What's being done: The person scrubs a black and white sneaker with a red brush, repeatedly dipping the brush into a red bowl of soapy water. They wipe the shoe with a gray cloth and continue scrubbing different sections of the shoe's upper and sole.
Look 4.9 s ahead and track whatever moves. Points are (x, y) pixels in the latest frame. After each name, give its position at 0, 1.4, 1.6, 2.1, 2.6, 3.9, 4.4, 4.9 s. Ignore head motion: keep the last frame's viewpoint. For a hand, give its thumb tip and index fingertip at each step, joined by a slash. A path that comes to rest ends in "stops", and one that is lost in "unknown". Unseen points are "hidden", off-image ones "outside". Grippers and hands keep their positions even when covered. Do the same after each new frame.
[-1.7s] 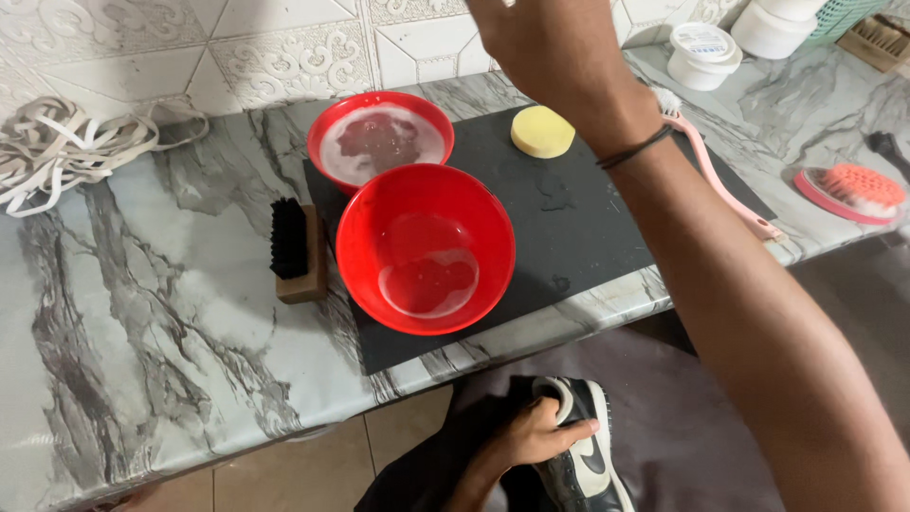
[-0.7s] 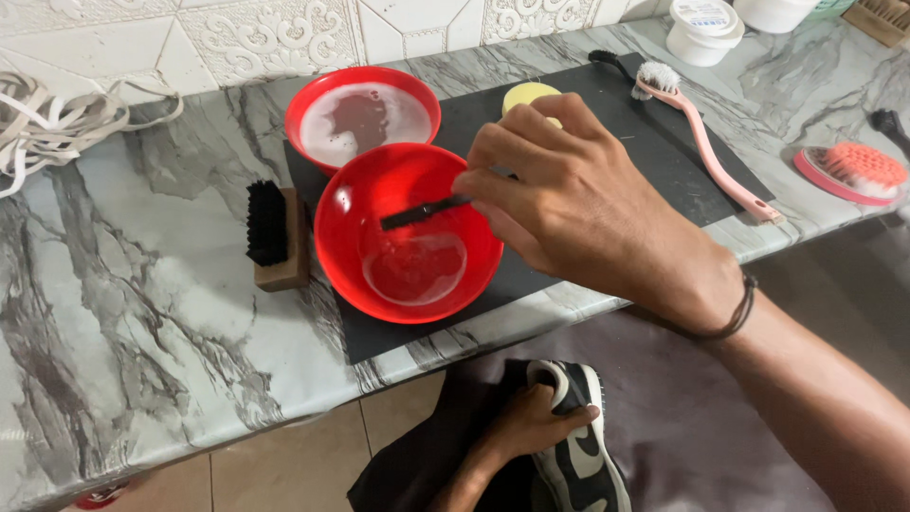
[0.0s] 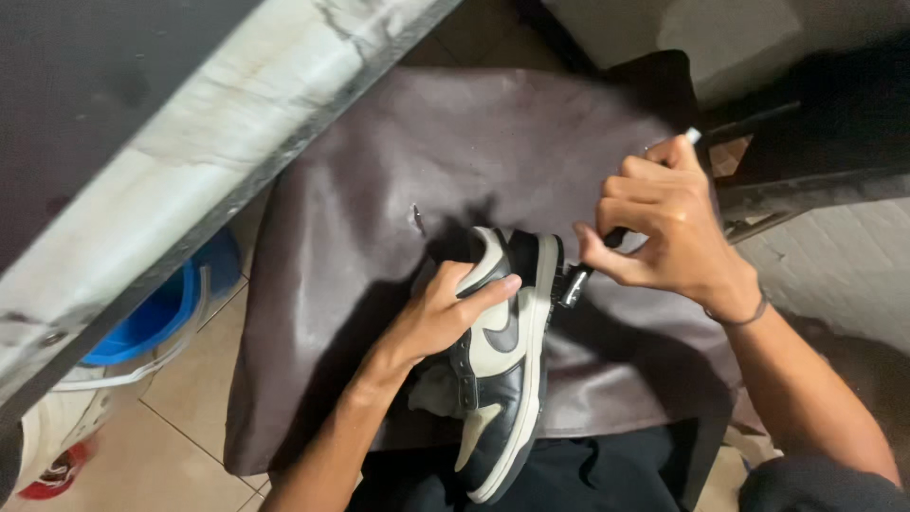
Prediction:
black and white sneaker: (505, 356) (494, 353) (492, 356) (492, 354) stops
thin black brush: (604, 249) (549, 254) (553, 259) (562, 283) (557, 294) (535, 390) stops
right hand: (578, 214)/(625, 239) (516, 255)/(549, 268) (529, 253)/(554, 269) (539, 282)/(555, 304) (526, 301)/(551, 319) (508, 355)/(552, 366) (510, 350)/(547, 362) (510, 360)/(545, 367)

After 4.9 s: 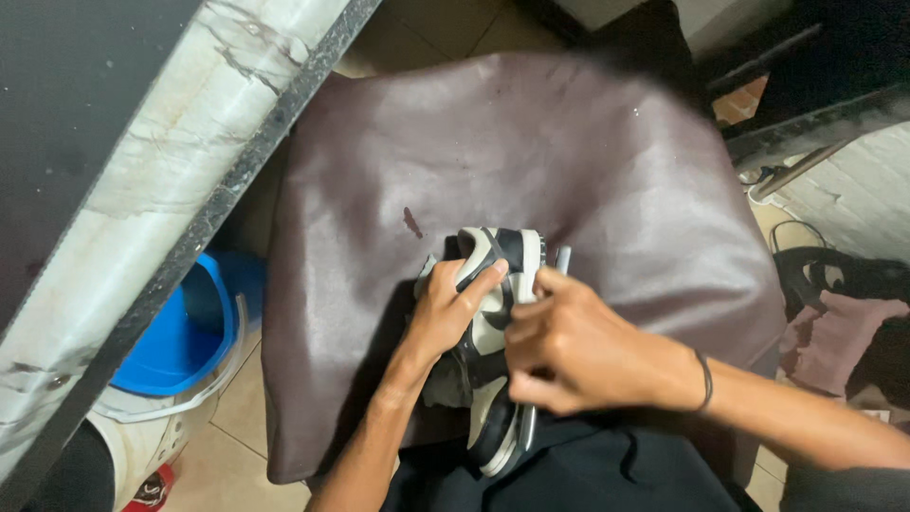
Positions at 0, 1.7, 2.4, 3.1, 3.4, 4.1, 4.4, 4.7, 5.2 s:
black and white sneaker: (491, 346) (526, 288) (419, 290) (450, 282) (439, 278) (428, 268) stops
thin black brush: (537, 377) (845, 133) outside hidden hidden hidden hidden hidden hidden
left hand: (503, 265)/(482, 303) (487, 353)/(499, 289) (415, 309)/(385, 249) (424, 249)/(422, 214) (409, 251)/(394, 213) (406, 254)/(389, 228) (403, 244)/(383, 221) stops
right hand: (505, 355)/(546, 359) (827, 165)/(791, 152) unknown

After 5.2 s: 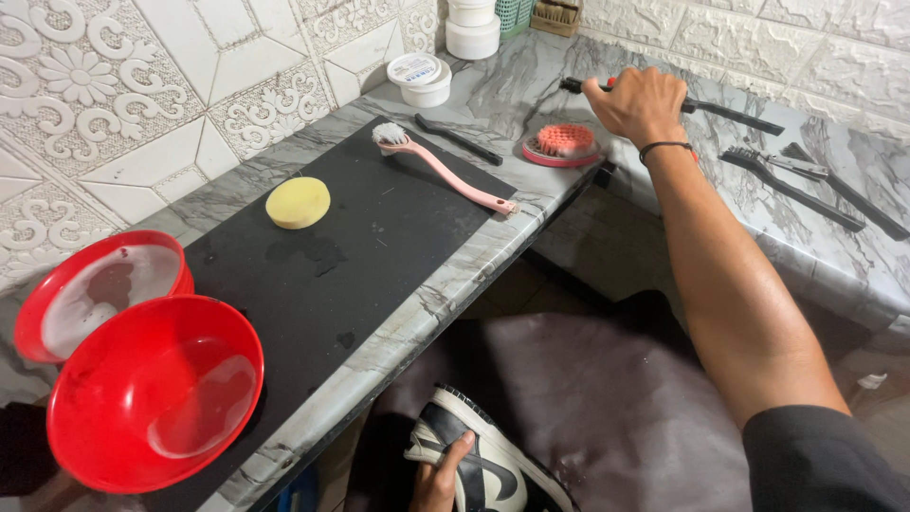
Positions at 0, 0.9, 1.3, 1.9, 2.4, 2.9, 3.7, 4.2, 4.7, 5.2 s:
black and white sneaker: (483, 458) (487, 460) (482, 453) (480, 454) (487, 452) (497, 443) (509, 508) stops
thin black brush: (594, 88) (518, 120) (518, 120) (518, 120) (518, 120) hidden hidden hidden hidden hidden
long red brush: (643, 107) (459, 50) (105, 408) (132, 426) (106, 408) (526, 319) (548, 392) stops
left hand: (468, 434)/(457, 413) (472, 431)/(465, 406) (471, 430)/(468, 406) (473, 431)/(477, 416) (475, 432)/(468, 408) (477, 424)/(480, 436) (522, 418)/(495, 450) (523, 422)/(495, 456) (521, 419)/(490, 448) (522, 424)/(496, 457)
right hand: (590, 79)/(626, 106) (512, 71)/(504, 43) (248, 352)/(234, 344) (241, 390)/(236, 378) (226, 371)/(210, 360) (560, 317)/(535, 311) (524, 390)/(547, 391) (526, 389)/(547, 390) (529, 383)/(551, 386) (526, 392)/(551, 391)

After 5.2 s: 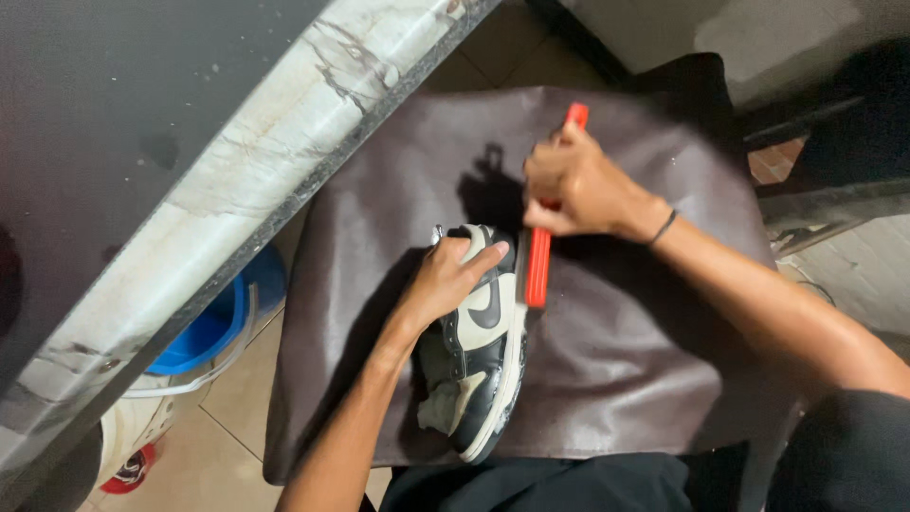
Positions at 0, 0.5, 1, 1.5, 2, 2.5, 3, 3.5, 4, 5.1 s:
long red brush: (546, 216) (533, 242) (540, 222) (560, 188) (569, 187) (564, 192) (564, 198) (552, 219) (545, 233) (556, 220)
left hand: (505, 252)/(470, 285) (495, 238)/(475, 271) (499, 234)/(478, 271) stops
right hand: (516, 216)/(548, 215) (501, 238)/(534, 236) (506, 221)/(538, 223) (523, 193)/(552, 197) (536, 188)/(559, 191) (533, 193)/(557, 198) (533, 196)/(558, 203) (527, 211)/(552, 218) (521, 214)/(548, 220) (535, 196)/(561, 203)

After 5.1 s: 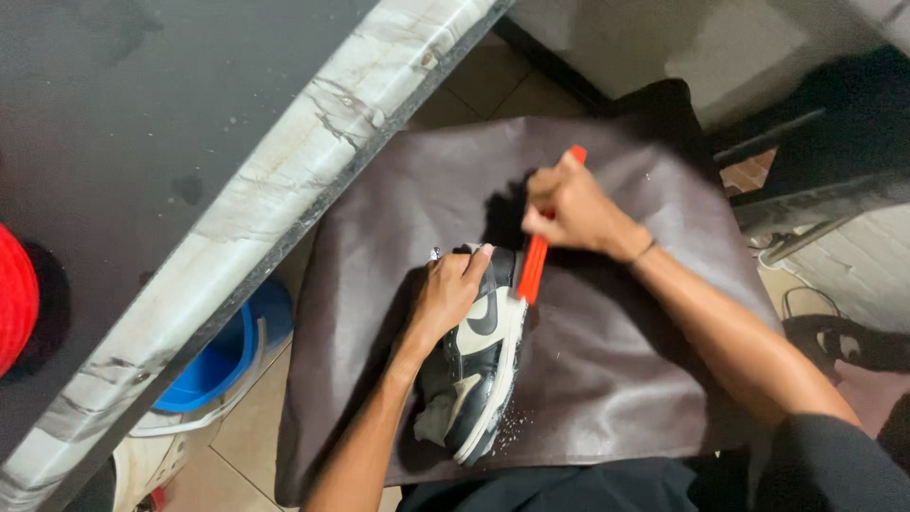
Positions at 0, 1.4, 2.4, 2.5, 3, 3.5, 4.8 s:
black and white sneaker: (481, 351) (566, 328) (656, 357) (660, 358) (631, 391) (531, 397) (534, 394)
long red brush: (543, 235) (792, 214) (620, 440) (622, 440) (755, 292) (545, 254) (524, 235)
left hand: (488, 247)/(475, 291) (588, 390)/(564, 340) (473, 482)/(480, 508) (487, 293)/(518, 317) (602, 215)/(626, 265) (489, 241)/(517, 268) (501, 232)/(502, 265)
right hand: (522, 214)/(547, 219) (746, 250)/(711, 239) (642, 510)/(582, 403) outside/(584, 405) (769, 249)/(756, 281) (520, 234)/(549, 238) (505, 214)/(525, 218)

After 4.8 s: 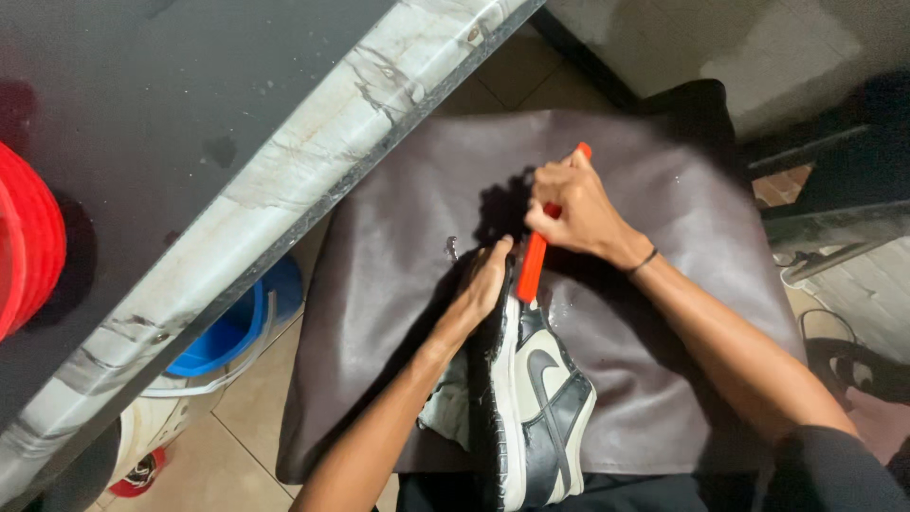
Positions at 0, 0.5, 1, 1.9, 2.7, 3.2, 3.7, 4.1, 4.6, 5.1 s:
black and white sneaker: (537, 391) (543, 399) (543, 392) (547, 399) (551, 416) (554, 414) (554, 417) (550, 411) (545, 400) (543, 396)
long red brush: (543, 230) (557, 250) (562, 241) (538, 303) (536, 323) (545, 313) (538, 327) (545, 268) (561, 307) (559, 301)
left hand: (519, 226)/(516, 259) (508, 234)/(534, 265) (510, 235)/(517, 266) (510, 236)/(535, 261) (508, 245)/(536, 281) (503, 251)/(528, 291) (503, 257)/(535, 282) (512, 239)/(533, 275) (510, 265)/(514, 262) (516, 272)/(515, 260)
right hand: (526, 208)/(546, 213) (542, 225)/(566, 230) (548, 212)/(573, 220) (505, 286)/(535, 289) (498, 312)/(543, 312) (507, 302)/(550, 299) (492, 310)/(543, 311) (514, 237)/(550, 246) (552, 274)/(573, 292) (539, 272)/(570, 286)

